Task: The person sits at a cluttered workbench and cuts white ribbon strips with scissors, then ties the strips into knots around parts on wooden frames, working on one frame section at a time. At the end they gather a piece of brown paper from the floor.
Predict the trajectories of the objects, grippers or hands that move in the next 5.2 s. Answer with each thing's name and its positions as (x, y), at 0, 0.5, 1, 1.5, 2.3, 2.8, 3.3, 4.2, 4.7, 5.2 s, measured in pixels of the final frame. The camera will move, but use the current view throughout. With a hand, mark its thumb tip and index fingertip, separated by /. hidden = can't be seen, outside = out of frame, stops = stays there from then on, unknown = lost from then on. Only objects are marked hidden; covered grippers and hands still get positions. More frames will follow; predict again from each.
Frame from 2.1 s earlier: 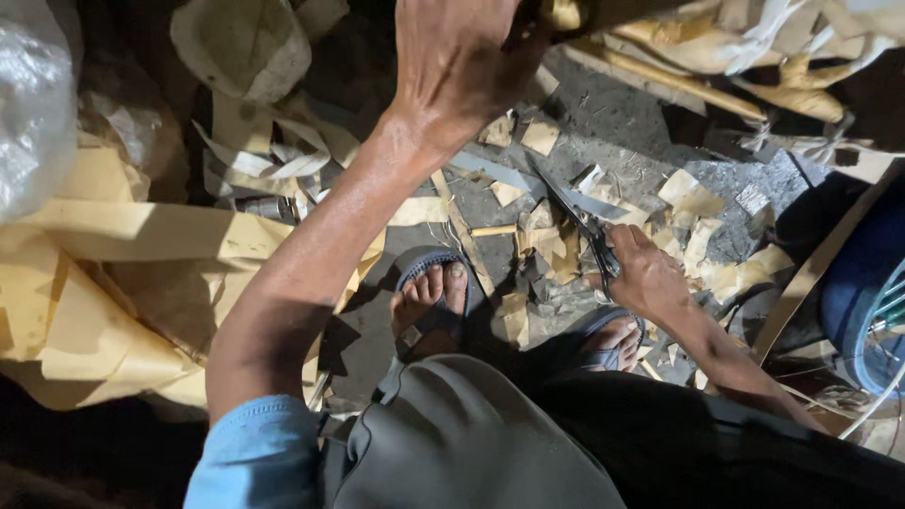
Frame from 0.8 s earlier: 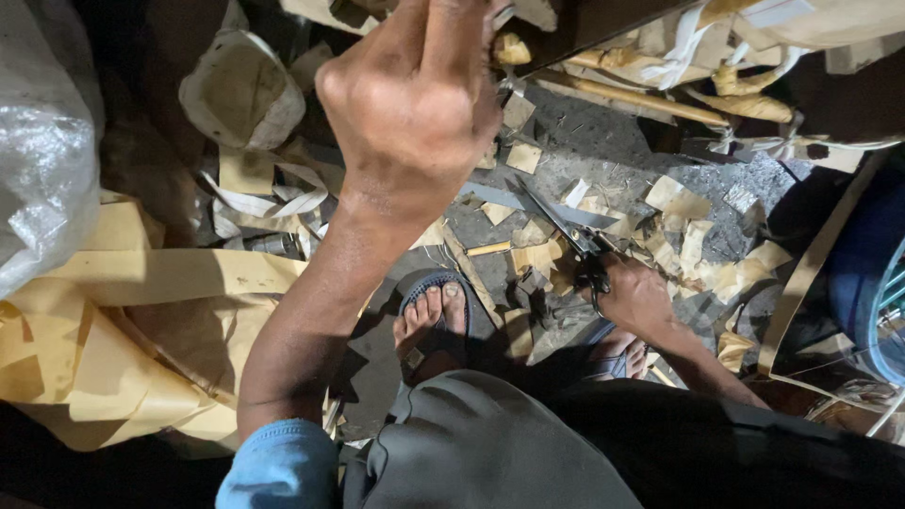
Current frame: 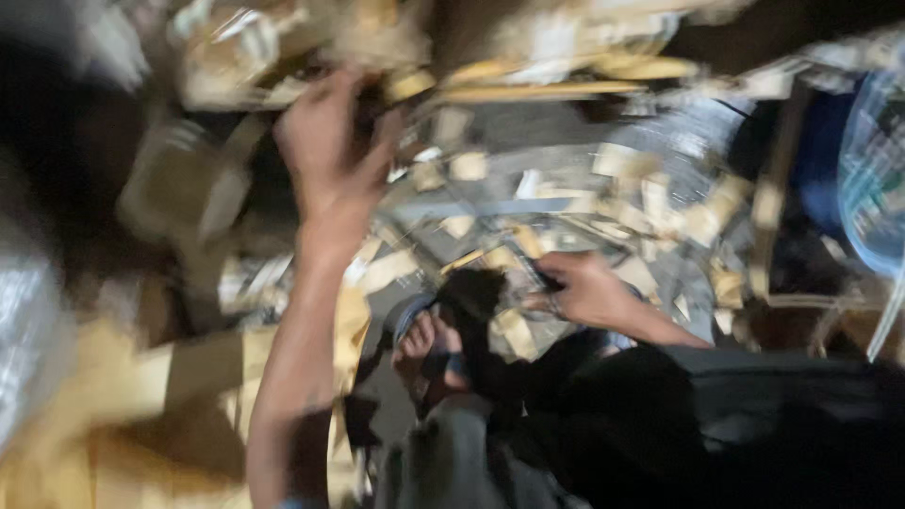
black-handled metal scissors: (520, 257) (482, 264) (464, 267) (492, 278) stops
left hand: (393, 112)/(372, 79) (334, 105)/(327, 104) (318, 89)/(275, 40) (278, 121)/(275, 69) (315, 143)/(323, 117) (361, 118)/(352, 89) (386, 118)/(364, 94) (403, 116)/(383, 109) unknown
right hand: (532, 306)/(544, 279) (515, 313)/(503, 290) (482, 326)/(482, 308) (568, 128)/(625, 107) (583, 111)/(599, 108) (571, 151)/(606, 135) (415, 127)/(430, 110) (475, 121)/(421, 88) unknown

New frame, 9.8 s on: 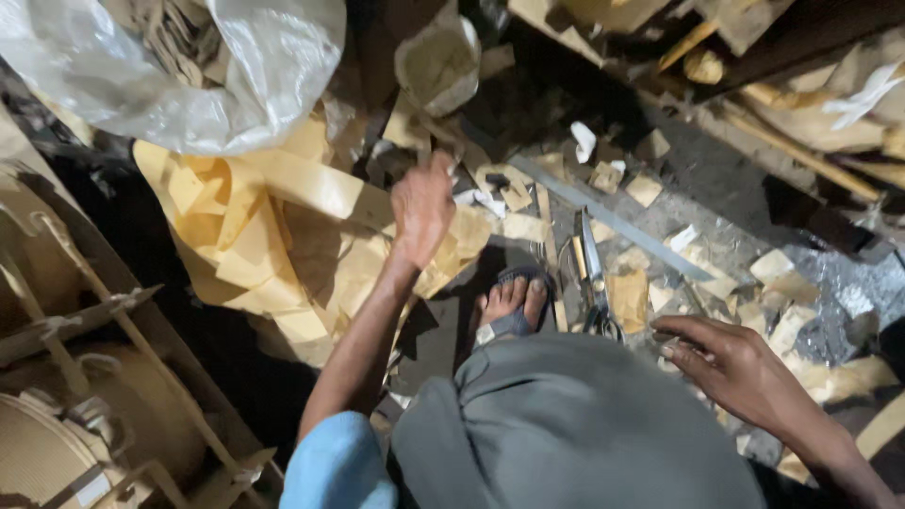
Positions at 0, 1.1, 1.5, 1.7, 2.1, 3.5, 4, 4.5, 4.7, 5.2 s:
white ribbon strip: hidden (728, 265) (740, 240) (732, 234) (732, 127) (745, 119) (725, 150) (733, 134) (742, 128) (748, 118)
left hand: (438, 185)/(445, 160) (513, 100)/(541, 106) (497, 127)/(500, 85) (443, 168)/(434, 140) (609, 138)/(654, 81) (633, 120)/(640, 122) (682, 103)/(677, 114) (689, 123)/(654, 144) (696, 88)/(672, 113) (718, 103)/(690, 109)
right hand: (663, 351)/(661, 324) (801, 359)/(792, 351) outside outside (697, 153)/(717, 137) (702, 201)/(708, 171) (693, 237)/(693, 216) (710, 232)/(709, 206) (719, 217)/(723, 186) (732, 203)/(746, 162)

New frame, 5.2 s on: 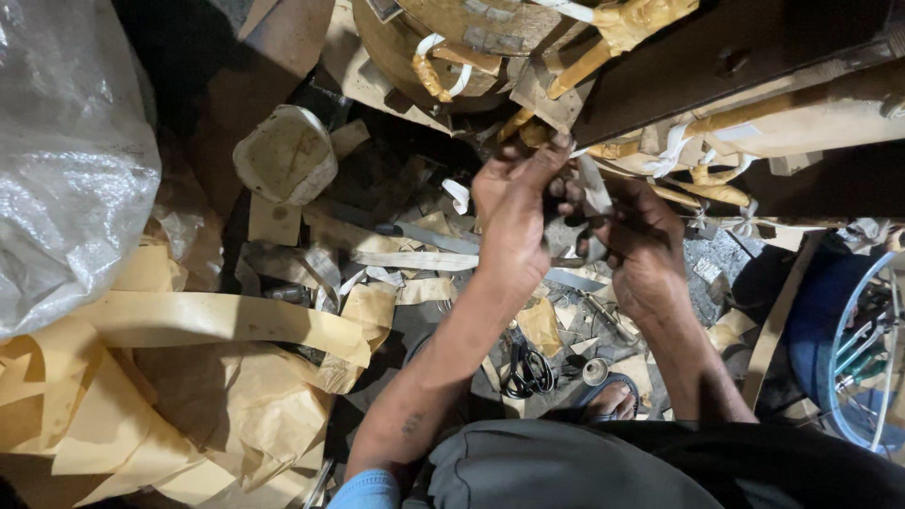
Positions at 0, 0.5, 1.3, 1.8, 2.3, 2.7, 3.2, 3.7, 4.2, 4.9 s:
white ribbon strip: (590, 181) (571, 168) (557, 172) (562, 157) (573, 167) (546, 164) (552, 158) (543, 162) (546, 147) (534, 171)
left hand: (560, 148)/(540, 156) (548, 149)/(546, 134) (526, 156)/(533, 139) (553, 164)/(538, 147) (527, 155)/(516, 128) (537, 171)/(543, 160) (546, 170)/(545, 157) (539, 180)/(542, 178) (543, 201)/(543, 181) (504, 175)/(508, 152)
right hand: (598, 227)/(597, 189) (587, 190)/(575, 171) (591, 148)/(607, 144) (571, 207)/(584, 182) (561, 190)/(562, 173) (566, 179)/(552, 175) (563, 210)/(564, 195) (570, 250)/(566, 236) (577, 188)/(549, 148) (558, 173)/(557, 168)

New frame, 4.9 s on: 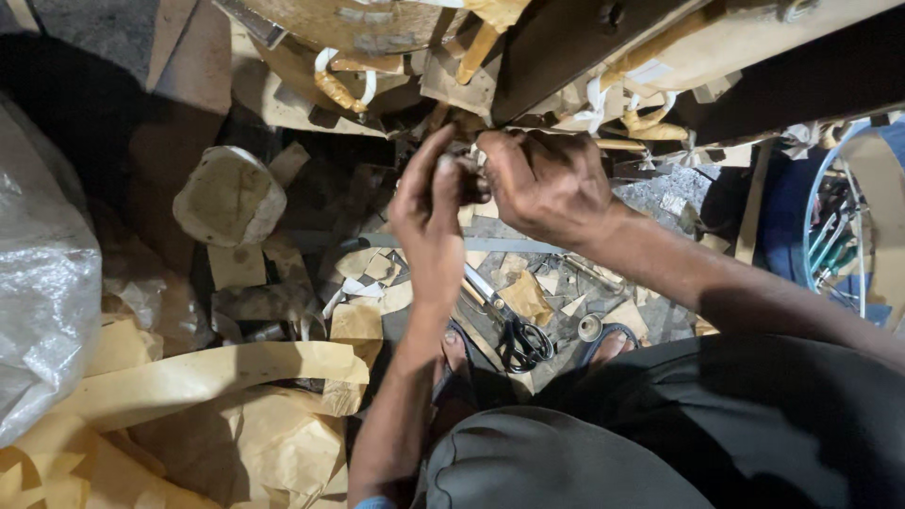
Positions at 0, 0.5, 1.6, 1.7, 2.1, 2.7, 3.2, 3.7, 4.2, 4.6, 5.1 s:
white ribbon strip: (478, 153) (490, 164) (516, 146) (499, 149) (499, 143) (489, 138) (499, 139) (489, 142) (492, 145) (498, 148) (503, 155)
left hand: (449, 165)/(447, 140) (485, 166)/(481, 164) (469, 144)/(459, 150) (469, 157)/(462, 158) (463, 164)/(459, 147) (491, 159)/(490, 155) (482, 149)/(481, 142) (479, 157)/(483, 155) (488, 165)/(477, 140) (488, 143)/(472, 142) (467, 148)/(457, 151)
right hand: (502, 149)/(500, 144) (516, 150)/(499, 137) (570, 164)/(564, 165) (558, 178)/(547, 159) (504, 160)/(507, 154) (496, 140)/(486, 133) (505, 147)/(525, 135) (498, 152)/(499, 144) (500, 152)/(501, 142) (523, 141)/(526, 135) (561, 178)/(549, 171)

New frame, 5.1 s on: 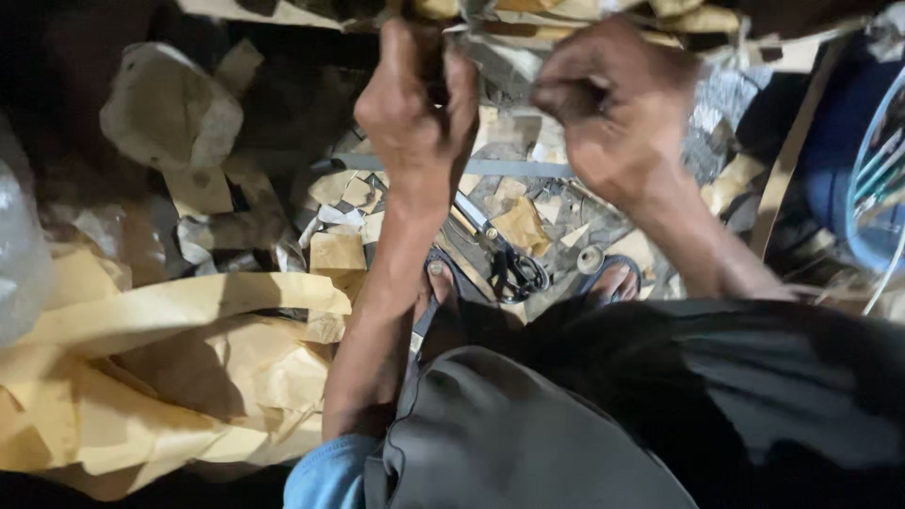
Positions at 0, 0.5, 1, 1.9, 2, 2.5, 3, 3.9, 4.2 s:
black-handled metal scissors: (496, 243) (496, 243) (491, 233) (582, 189) (578, 171) (547, 125) (540, 191) (553, 250) hidden
white ribbon strip: (495, 54) (459, 54) (443, 43) (456, 35) (455, 34) (451, 41) (455, 157) (507, 93) (502, 121)
left hand: (450, 44)/(436, 48) (456, 81)/(432, 56) (446, 87)/(442, 69) (440, 62)/(438, 78) (435, 64)/(441, 82) (433, 68)/(435, 89) (448, 180)/(437, 169) (509, 107)/(495, 79) outside
right hand: (567, 85)/(552, 75) (562, 270)/(559, 253) (516, 296)/(517, 277) (610, 234)/(597, 220) (613, 219)/(593, 195) (570, 198)/(582, 158) (590, 245)/(587, 232) (517, 133)/(550, 131) (522, 58)/(519, 40)

